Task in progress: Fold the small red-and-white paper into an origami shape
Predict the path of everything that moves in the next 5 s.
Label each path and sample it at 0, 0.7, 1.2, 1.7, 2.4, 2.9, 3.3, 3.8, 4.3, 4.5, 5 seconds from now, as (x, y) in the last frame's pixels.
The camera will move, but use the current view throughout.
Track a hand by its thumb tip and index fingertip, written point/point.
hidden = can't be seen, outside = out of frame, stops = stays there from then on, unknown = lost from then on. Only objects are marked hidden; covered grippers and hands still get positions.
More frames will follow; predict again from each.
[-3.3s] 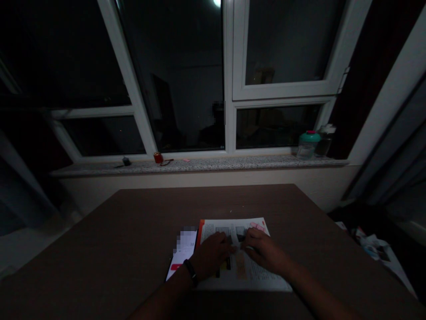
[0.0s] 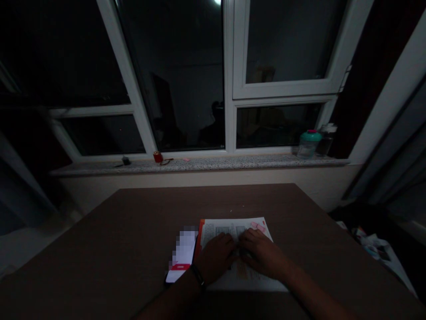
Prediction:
left hand: (236, 253)/(237, 253) (234, 251)/(234, 254) (233, 246)/(235, 245) (230, 246)/(237, 242) (228, 245)/(236, 248) (239, 267)/(241, 257) (237, 267)/(243, 260) (238, 267)/(244, 259) (236, 263)/(236, 263) stops
right hand: (244, 257)/(238, 252) (241, 252)/(240, 254) (241, 246)/(242, 247) (243, 245)/(242, 247) (247, 247)/(241, 251) (245, 247)/(240, 247) (246, 251)/(239, 236) (244, 263)/(237, 234) (245, 249)/(240, 238) (246, 245)/(240, 235) (253, 240)/(244, 237)

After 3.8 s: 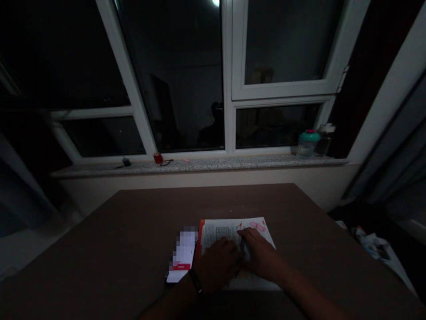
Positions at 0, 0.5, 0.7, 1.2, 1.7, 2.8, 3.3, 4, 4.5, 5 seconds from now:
small red-and-white folded paper: (242, 251) (238, 248) (239, 249) (239, 248) (238, 246) (236, 248) (235, 240) (234, 245) (236, 243) (236, 242)
left hand: (238, 267)/(244, 259) (236, 263)/(236, 262) (235, 264)/(237, 262) (234, 264)/(236, 262) (225, 251)/(236, 247) (232, 253)/(234, 254) (229, 245)/(235, 243) (229, 248)/(233, 246) (233, 247)/(234, 246) (231, 246)/(235, 244)
right hand: (244, 262)/(237, 234) (245, 249)/(240, 238) (246, 245)/(240, 235) (253, 240)/(244, 237) (253, 246)/(240, 242) (242, 255)/(239, 252) (241, 243)/(238, 243) (240, 248)/(238, 249) (240, 246)/(239, 247) (241, 244)/(241, 246)

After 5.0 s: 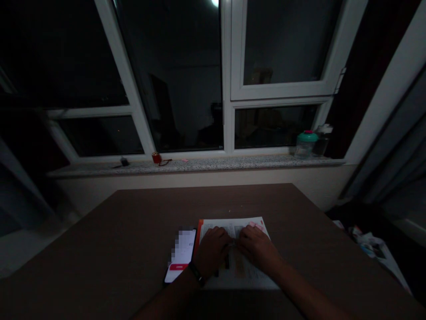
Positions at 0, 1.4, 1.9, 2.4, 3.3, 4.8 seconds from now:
small red-and-white folded paper: (234, 242) (233, 243) (233, 249) (233, 254) (234, 260) (233, 248)
left hand: (229, 245)/(233, 244) (229, 252)/(235, 239) (227, 249)/(232, 247) (228, 253)/(233, 243) (231, 262)/(236, 242) (231, 253)/(231, 240)
right hand: (239, 244)/(239, 246) (240, 242)/(237, 242) (242, 246)/(239, 248) (241, 257)/(231, 245) (243, 260)/(235, 246) (240, 252)/(235, 250)

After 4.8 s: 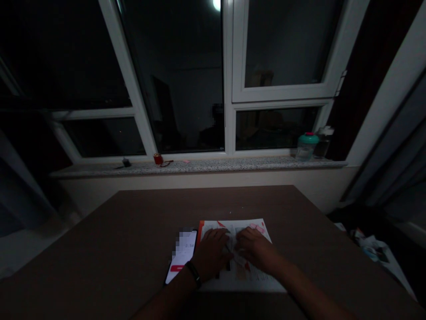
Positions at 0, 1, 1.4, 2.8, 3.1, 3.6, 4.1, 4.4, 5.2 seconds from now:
left hand: (232, 255)/(232, 242) (230, 253)/(232, 250) (229, 253)/(228, 236) (230, 250)/(233, 247) (228, 246)/(233, 248) (227, 247)/(233, 253) (225, 254)/(234, 252) (224, 252)/(232, 250) (230, 255)/(236, 254)
right hand: (241, 254)/(236, 252) (240, 250)/(233, 239) (243, 251)/(235, 235) (242, 247)/(244, 250) (241, 244)/(240, 249) (241, 245)/(241, 252) (243, 248)/(242, 252) (242, 247)/(241, 254) (250, 250)/(241, 253)

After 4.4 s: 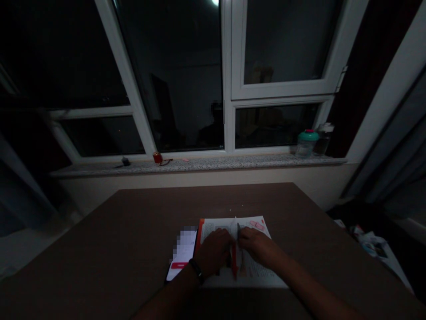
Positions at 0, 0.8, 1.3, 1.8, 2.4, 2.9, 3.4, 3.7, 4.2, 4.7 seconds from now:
left hand: (224, 249)/(232, 247) (230, 252)/(236, 251) (234, 258)/(234, 253) (233, 257)/(234, 253) (232, 258)/(236, 245) (233, 257)/(236, 248) stops
right hand: (242, 244)/(241, 251) (250, 247)/(241, 250) (243, 251)/(240, 245) (245, 252)/(241, 247) (245, 252)/(239, 240) (245, 252)/(242, 247) (244, 246)/(239, 245) (243, 245)/(237, 239) (244, 246)/(241, 244) (245, 240)/(241, 237)

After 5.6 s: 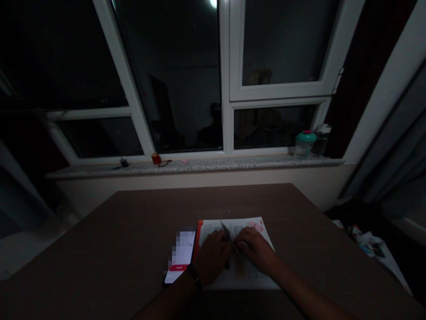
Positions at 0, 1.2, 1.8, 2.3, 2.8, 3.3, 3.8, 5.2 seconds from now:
small red-and-white folded paper: (234, 244) (236, 248) (235, 250) (235, 254) (235, 254) (236, 254) (235, 255) (235, 251)
left hand: (231, 245)/(231, 255) (230, 259)/(231, 238) (228, 248)/(227, 243) (229, 248)/(229, 245) (227, 243)/(231, 246) (230, 250)/(234, 247) (231, 255)/(231, 247) (232, 257)/(233, 256)
right hand: (238, 244)/(235, 245) (243, 243)/(242, 240) (243, 246)/(242, 246) (241, 244)/(243, 247) (240, 242)/(237, 246) (242, 248)/(239, 249) (241, 252)/(237, 246) (242, 258)/(238, 251)

